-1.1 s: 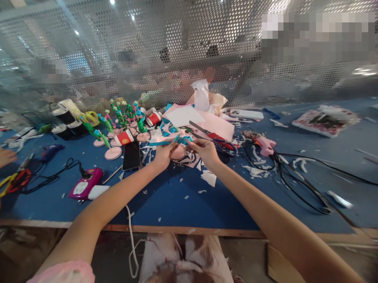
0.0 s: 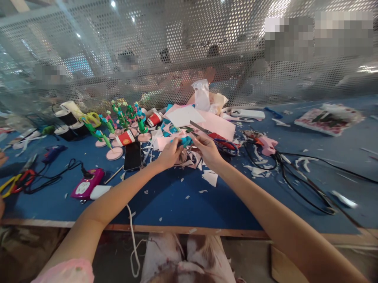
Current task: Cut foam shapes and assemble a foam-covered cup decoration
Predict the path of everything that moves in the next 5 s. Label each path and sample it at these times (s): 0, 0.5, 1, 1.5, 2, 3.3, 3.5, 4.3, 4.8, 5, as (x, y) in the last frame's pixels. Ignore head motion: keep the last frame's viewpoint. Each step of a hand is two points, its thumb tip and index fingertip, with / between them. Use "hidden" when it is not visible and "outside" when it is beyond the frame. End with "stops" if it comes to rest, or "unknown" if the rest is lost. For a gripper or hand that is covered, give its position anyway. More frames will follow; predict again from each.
left hand: (187, 146)/(184, 146) (189, 146)/(189, 144) (190, 141)/(188, 146) (193, 145)/(187, 150) (186, 138)/(184, 153) (191, 146)/(181, 154) (188, 145)/(180, 153) (194, 146)/(183, 150) (190, 139)/(180, 154) (195, 144)/(186, 152)
right hand: (192, 139)/(193, 145) (190, 138)/(191, 145) (190, 138)/(189, 144) (188, 140)/(188, 148) (186, 140)/(187, 150) (185, 144)/(185, 148) (185, 143)/(186, 150) (186, 142)/(189, 151) (189, 138)/(192, 150) (190, 138)/(191, 148)

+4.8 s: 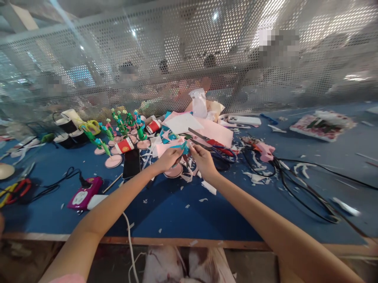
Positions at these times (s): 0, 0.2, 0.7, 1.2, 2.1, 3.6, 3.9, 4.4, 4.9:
left hand: (189, 146)/(179, 162) (194, 152)/(185, 159) (191, 151)/(186, 153) (188, 148)/(182, 155) (190, 152)/(191, 149) (189, 150)/(188, 154) (188, 149)/(185, 161) (184, 146)/(178, 161) (182, 147)/(183, 153)
right hand: (188, 145)/(191, 157) (188, 145)/(190, 156) (186, 147)/(189, 156) (185, 148)/(187, 156) (191, 148)/(193, 156) (189, 153)/(191, 159) (187, 152)/(189, 159) (183, 151)/(189, 163) (183, 153)/(187, 163)

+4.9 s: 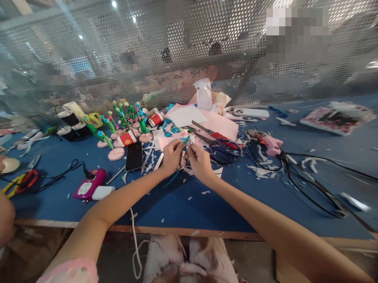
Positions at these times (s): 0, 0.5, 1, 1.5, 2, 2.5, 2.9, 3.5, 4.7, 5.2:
teal foam strip wound on a stem: (185, 143) (187, 144) (187, 144) (188, 143) (188, 145) (187, 140) (186, 140) (187, 140) (184, 140) (182, 135)
left hand: (185, 140)/(186, 147) (188, 145)/(189, 148) (188, 143)/(185, 151) (189, 142)/(186, 149) (192, 143)/(189, 149) (191, 140)/(188, 147) (188, 139)/(185, 149) (189, 140)/(186, 146) (185, 139)/(183, 150) (181, 133)/(177, 143)
right hand: (186, 147)/(190, 156) (191, 141)/(194, 151) (191, 142)/(193, 152) (190, 144)/(193, 153) (192, 145)/(192, 153) (191, 143)/(195, 152) (189, 145)/(193, 153) (189, 144)/(193, 153) (189, 144)/(195, 153) (225, 172)/(200, 169)

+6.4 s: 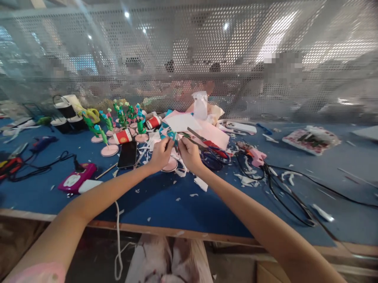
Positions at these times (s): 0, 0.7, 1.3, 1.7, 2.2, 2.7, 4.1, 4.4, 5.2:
teal foam strip wound on a stem: (175, 140) (175, 152) (176, 151) (174, 150) stops
left hand: (174, 139)/(171, 148) (173, 153)/(173, 158) (176, 150)/(173, 158) (174, 150)/(169, 158) (173, 150)/(169, 159) (173, 150)/(169, 159) (175, 150)/(173, 158) (175, 150)/(171, 158) (170, 149)/(168, 156)
right hand: (176, 138)/(181, 150) (175, 149)/(177, 159) stops

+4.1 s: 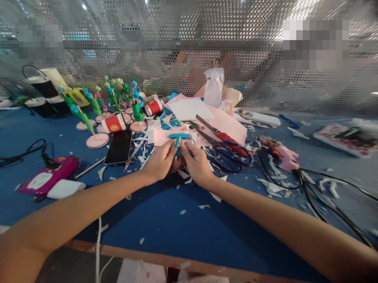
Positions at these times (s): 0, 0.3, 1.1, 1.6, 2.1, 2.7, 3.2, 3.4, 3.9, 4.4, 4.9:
left hand: (179, 144)/(176, 153) (179, 144)/(173, 154) (173, 142)/(170, 151) (176, 145)/(170, 153) (173, 143)/(168, 152) (178, 144)/(172, 153) (177, 142)/(176, 148) (177, 142)/(176, 147) (180, 141)/(179, 143) (181, 142)/(185, 147) (180, 143)/(184, 154)
right hand: (180, 143)/(185, 157) (178, 144)/(185, 158) (179, 144)/(184, 158) (178, 147)/(184, 160) (179, 146)/(185, 159) (182, 143)/(186, 158) (183, 144)/(186, 158) (182, 144)/(185, 159) (181, 144)/(185, 159) (182, 144)/(179, 153) (191, 146)/(181, 155)

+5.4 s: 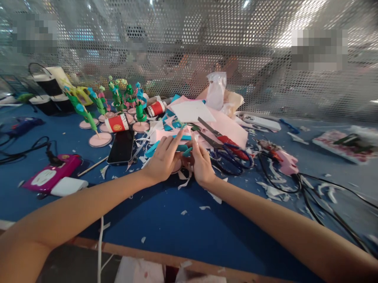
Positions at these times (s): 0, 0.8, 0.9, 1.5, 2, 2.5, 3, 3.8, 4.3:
left hand: (180, 151)/(187, 130) (175, 139)/(175, 147) (177, 141)/(172, 151) (175, 141)/(171, 152) (181, 144)/(174, 157) (183, 145)/(177, 157) (181, 143)/(174, 155) (182, 144)/(173, 157) (180, 150)/(173, 159)
right hand: (194, 139)/(187, 149) (183, 146)/(186, 158) (181, 148)/(185, 160) (180, 148)/(184, 159) (184, 147)/(185, 158) (183, 148)/(187, 158) (185, 146)/(189, 158) (183, 156)/(187, 155) (181, 158)/(188, 157)

